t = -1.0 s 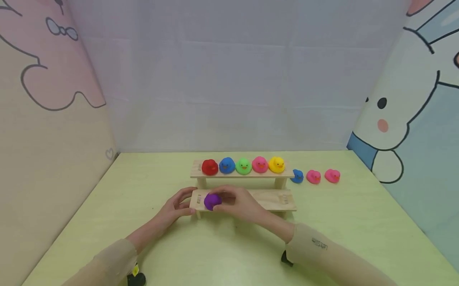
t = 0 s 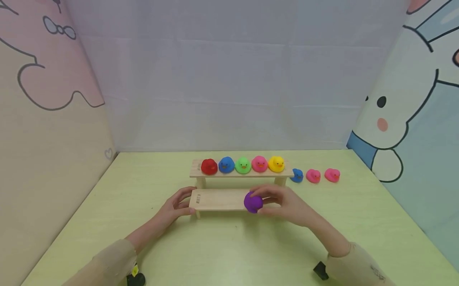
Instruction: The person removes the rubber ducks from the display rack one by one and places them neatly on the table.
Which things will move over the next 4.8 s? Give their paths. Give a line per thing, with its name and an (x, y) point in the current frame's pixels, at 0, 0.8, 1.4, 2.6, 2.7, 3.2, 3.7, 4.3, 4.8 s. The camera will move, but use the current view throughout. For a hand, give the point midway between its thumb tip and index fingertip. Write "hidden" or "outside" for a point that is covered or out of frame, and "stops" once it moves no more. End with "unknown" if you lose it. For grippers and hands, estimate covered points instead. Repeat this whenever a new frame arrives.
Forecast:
purple rubber duck: (253, 202) (293, 184) (305, 173) (301, 192) stops
right hand: (253, 204) (294, 186) (305, 173) (302, 193) (302, 193) (302, 193) (302, 194) (302, 193) (307, 179)

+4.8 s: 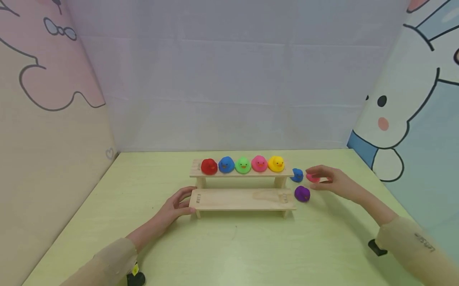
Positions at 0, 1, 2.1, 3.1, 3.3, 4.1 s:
yellow rubber duck: (276, 164) (276, 164) (277, 163) (299, 166) (306, 168) (322, 181)
right hand: (307, 178) (290, 155) (276, 161) (301, 166) (308, 169) (323, 182)

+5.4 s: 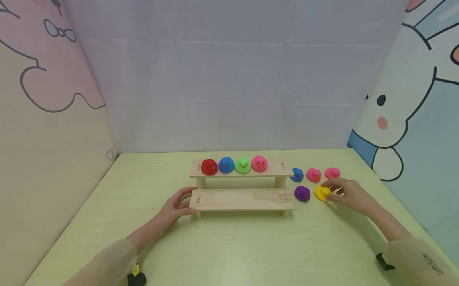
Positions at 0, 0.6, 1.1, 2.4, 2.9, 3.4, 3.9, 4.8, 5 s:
right hand: (322, 193) (322, 194) (323, 190) (322, 165) (301, 160) (276, 155) (261, 157) stops

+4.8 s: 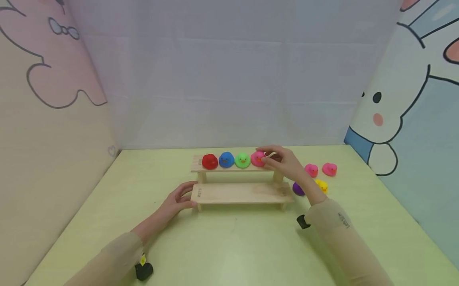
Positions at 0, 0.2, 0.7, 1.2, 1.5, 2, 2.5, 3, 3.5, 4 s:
pink rubber duck: (258, 159) (259, 159) (260, 159) (259, 158) (260, 159) (269, 157) (300, 158) (327, 166) (338, 176) (339, 185)
right hand: (259, 155) (259, 155) (260, 156) (259, 155) (260, 155) (271, 153) (302, 155) (329, 165) (341, 175) (340, 182)

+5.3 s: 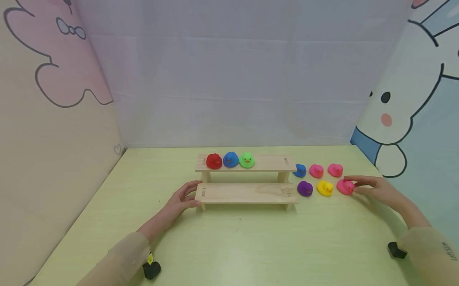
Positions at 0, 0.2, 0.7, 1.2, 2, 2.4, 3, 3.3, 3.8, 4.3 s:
right hand: (347, 182) (348, 176) (330, 156) (292, 145) (249, 148) (247, 153) stops

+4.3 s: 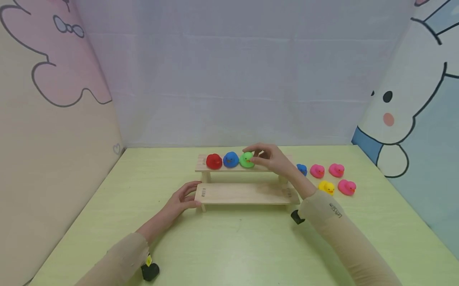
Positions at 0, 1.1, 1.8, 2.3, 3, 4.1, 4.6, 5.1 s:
green rubber duck: (247, 160) (284, 178) (313, 194) (317, 209) (317, 213) stops
right hand: (246, 156) (286, 176) (315, 193) (318, 205) (319, 211) (322, 197) (315, 189) (291, 176)

